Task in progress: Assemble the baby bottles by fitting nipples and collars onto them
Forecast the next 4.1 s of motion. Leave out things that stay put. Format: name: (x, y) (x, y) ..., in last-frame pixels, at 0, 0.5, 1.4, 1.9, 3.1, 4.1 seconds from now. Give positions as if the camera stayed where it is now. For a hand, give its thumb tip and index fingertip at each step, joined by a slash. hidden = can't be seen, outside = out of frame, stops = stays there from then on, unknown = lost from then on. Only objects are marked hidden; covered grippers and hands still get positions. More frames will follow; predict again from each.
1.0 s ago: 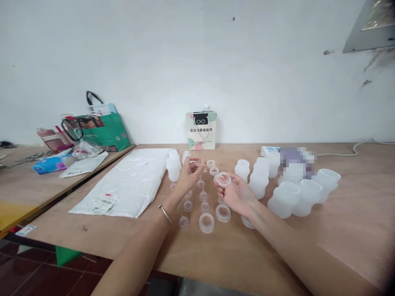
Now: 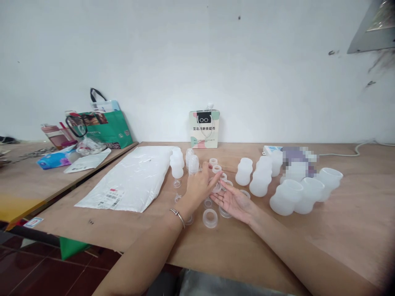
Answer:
translucent screw collar: (217, 184) (221, 180) (223, 181) (225, 185) (215, 175) (222, 171)
clear silicone nipple: (216, 183) (220, 180) (223, 181) (225, 185) (215, 172) (221, 167)
frosted baby bottle body: (286, 197) (286, 197) (286, 197) (286, 197) (285, 199) (225, 198)
left hand: (220, 174)/(212, 168) (227, 181)/(222, 172) (230, 185)/(221, 176) (233, 191)/(228, 180) (219, 170)/(219, 171) (223, 171)/(223, 162)
right hand: (219, 181)/(216, 180) (219, 188)/(221, 180) (223, 186)/(223, 180) (223, 189)/(223, 181) (288, 200)/(286, 198) (223, 177)/(234, 175)

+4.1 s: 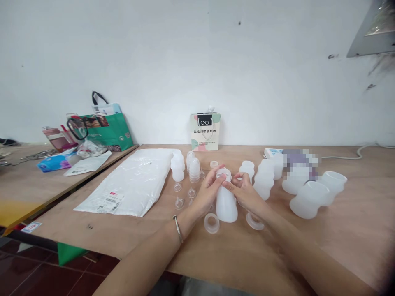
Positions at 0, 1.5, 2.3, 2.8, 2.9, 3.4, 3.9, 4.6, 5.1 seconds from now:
translucent screw collar: (223, 174) (208, 165) (214, 169) (218, 177) (218, 179) (223, 182) (223, 184) (222, 182) (221, 181)
clear silicone nipple: (223, 170) (202, 161) (207, 164) (211, 176) (211, 177) (215, 180) (215, 181) (215, 180) (214, 176)
frosted baby bottle body: (226, 202) (226, 178) (233, 182) (240, 183) (241, 186) (246, 192) (248, 194) (245, 193) (242, 194)
left hand: (225, 175)/(225, 165) (209, 166)/(210, 163) (213, 169)/(214, 163) (220, 175)/(219, 176) (221, 176)/(220, 179) (227, 195)/(225, 178) (226, 185)/(223, 183) (225, 194)/(226, 178) (222, 190)/(226, 169)
right hand: (225, 181)/(236, 179) (229, 191)/(230, 175) (231, 187)/(238, 180) (239, 192)/(247, 175) (241, 195)/(247, 182) (246, 193)/(252, 187) (245, 198)/(250, 187) (246, 191)/(249, 189) (239, 197)/(238, 192)

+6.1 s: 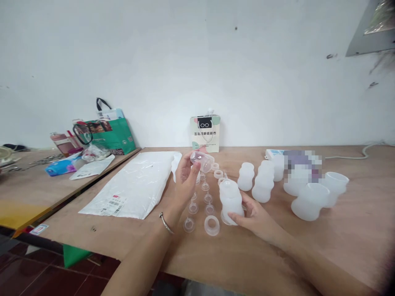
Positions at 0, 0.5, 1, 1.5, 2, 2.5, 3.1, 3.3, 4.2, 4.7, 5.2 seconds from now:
translucent screw collar: (225, 183) (229, 182) (227, 179) (228, 183) (215, 152) (226, 148) stops
clear silicone nipple: (224, 176) (227, 175) (224, 174) (225, 176) (212, 145) hidden hidden hidden hidden hidden hidden
frosted baby bottle body: (231, 203) (236, 205) (235, 205) (235, 206) (225, 170) (225, 158) stops
clear dome cap: (203, 162) (226, 176) (225, 175) (226, 178) (212, 146) (227, 145) stops
translucent screw collar: (225, 219) (225, 219) (225, 219) (225, 219) (225, 219) (225, 219) (225, 219) (225, 219) (227, 197) (223, 188) (226, 189)
clear silicone nipple: (209, 209) (209, 209) (209, 209) (209, 209) (209, 209) (209, 209) (209, 209) (209, 209) (209, 207) (215, 175) (224, 188)
left hand: (198, 161)/(199, 152) (223, 183)/(227, 166) (241, 195)/(227, 164) (241, 197)/(228, 170) (223, 160)/(202, 134) (233, 153)/(225, 142) (231, 146)/(223, 137) (223, 168)/(224, 175) (210, 211)/(214, 211) (210, 179)/(214, 174) (228, 203)/(229, 191)
right hand: (228, 211)/(224, 192) (230, 207)/(228, 191) (231, 204)/(226, 190) (229, 206)/(226, 191) (240, 199)/(243, 181) (238, 209)/(234, 197) (266, 191)/(260, 188) (259, 185)/(256, 190) (234, 198)/(230, 199) (230, 190)/(224, 184) (233, 189)/(227, 185)

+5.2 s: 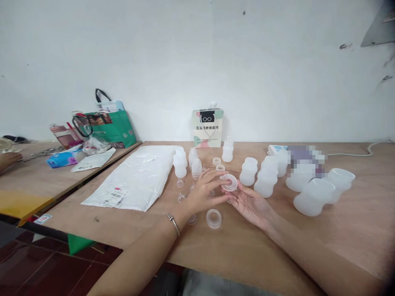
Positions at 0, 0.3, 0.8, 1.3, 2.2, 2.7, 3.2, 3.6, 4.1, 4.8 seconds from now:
translucent screw collar: (229, 183) (229, 183) (228, 192) (229, 191) (226, 188) (224, 180) (214, 166) (221, 171) (226, 176) (227, 173)
clear silicone nipple: (227, 182) (227, 182) (228, 191) (229, 190) (229, 188) (226, 177) (214, 159) (214, 167) (221, 171) (222, 166)
frosted baby bottle body: (265, 183) (265, 183) (265, 183) (265, 183) (265, 183) (264, 182) (247, 184) (239, 185) (241, 197) (242, 194)
left hand: (230, 196)/(232, 185) (231, 195)/(232, 186) (237, 201)/(233, 186) (236, 197)/(232, 184) (233, 198)/(232, 179) (228, 188)/(227, 173) (209, 167)/(215, 164) (219, 174)/(218, 166) (225, 182)/(229, 170) (221, 175)/(220, 165)
right hand: (235, 183)/(230, 179) (232, 188)/(230, 181) (229, 191)/(226, 188) (229, 193)/(228, 190) (237, 186)/(233, 184) (255, 179)/(272, 172) (236, 190)/(247, 168) (231, 191)/(233, 176) (232, 193)/(229, 181) (234, 191)/(232, 179)

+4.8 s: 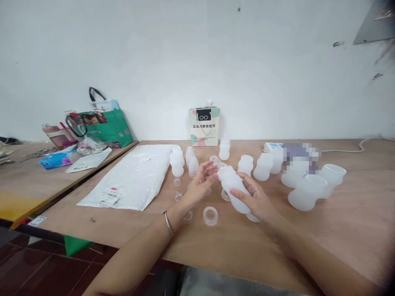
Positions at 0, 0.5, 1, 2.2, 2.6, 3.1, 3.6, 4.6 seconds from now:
translucent screw collar: (223, 171) (222, 173) (220, 177) (246, 162) (235, 167) (224, 174) (223, 176) (226, 171)
clear silicone nipple: (218, 164) (216, 167) (214, 171) (247, 151) (234, 158) (219, 167) (218, 169) (222, 165)
frosted baby bottle body: (237, 192) (235, 189) (233, 195) (247, 182) (240, 188) (233, 193) (233, 196) (236, 192)
clear dome cap: (193, 164) (193, 164) (193, 164) (193, 164) (193, 163) (213, 160) (219, 171) (224, 168)
left hand: (217, 174)/(216, 163) (218, 175)/(218, 169) (223, 180)/(227, 177) (217, 184)/(220, 183) (197, 163)/(193, 157) (213, 164)/(210, 152) (219, 176)/(219, 163) (230, 185)/(226, 162)
right hand: (230, 189)/(228, 177) (227, 191)/(229, 175) (224, 196)/(227, 183) (240, 177)/(243, 173) (232, 184)/(234, 174) (225, 194)/(228, 183) (224, 197)/(224, 184) (226, 192)/(227, 177)

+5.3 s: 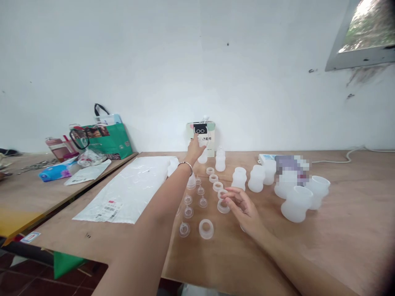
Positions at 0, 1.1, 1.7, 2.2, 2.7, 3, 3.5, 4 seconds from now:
frosted baby bottle body: (202, 156) hidden (198, 164) stops
translucent screw collar: (223, 206) (225, 206) (219, 195) (221, 198) (222, 197) (223, 196) (222, 194) (222, 203)
clear silicone nipple: (203, 202) (203, 202) (203, 202) (209, 200) (218, 195) (221, 195) (221, 193) (220, 203)
left hand: (205, 147)/(200, 135) (221, 168)/(216, 163) (205, 205)/(205, 199) (203, 195)/(209, 194) (221, 201)/(222, 194) (218, 204)/(225, 198) (220, 206)/(224, 197) (227, 216)/(225, 195)
right hand: (228, 199)/(226, 190) (225, 205)/(223, 205) (223, 199)/(220, 200) (228, 199)/(222, 193) (228, 198)/(223, 194) (229, 196)/(223, 193) (226, 201)/(225, 193) (223, 205)/(223, 204)

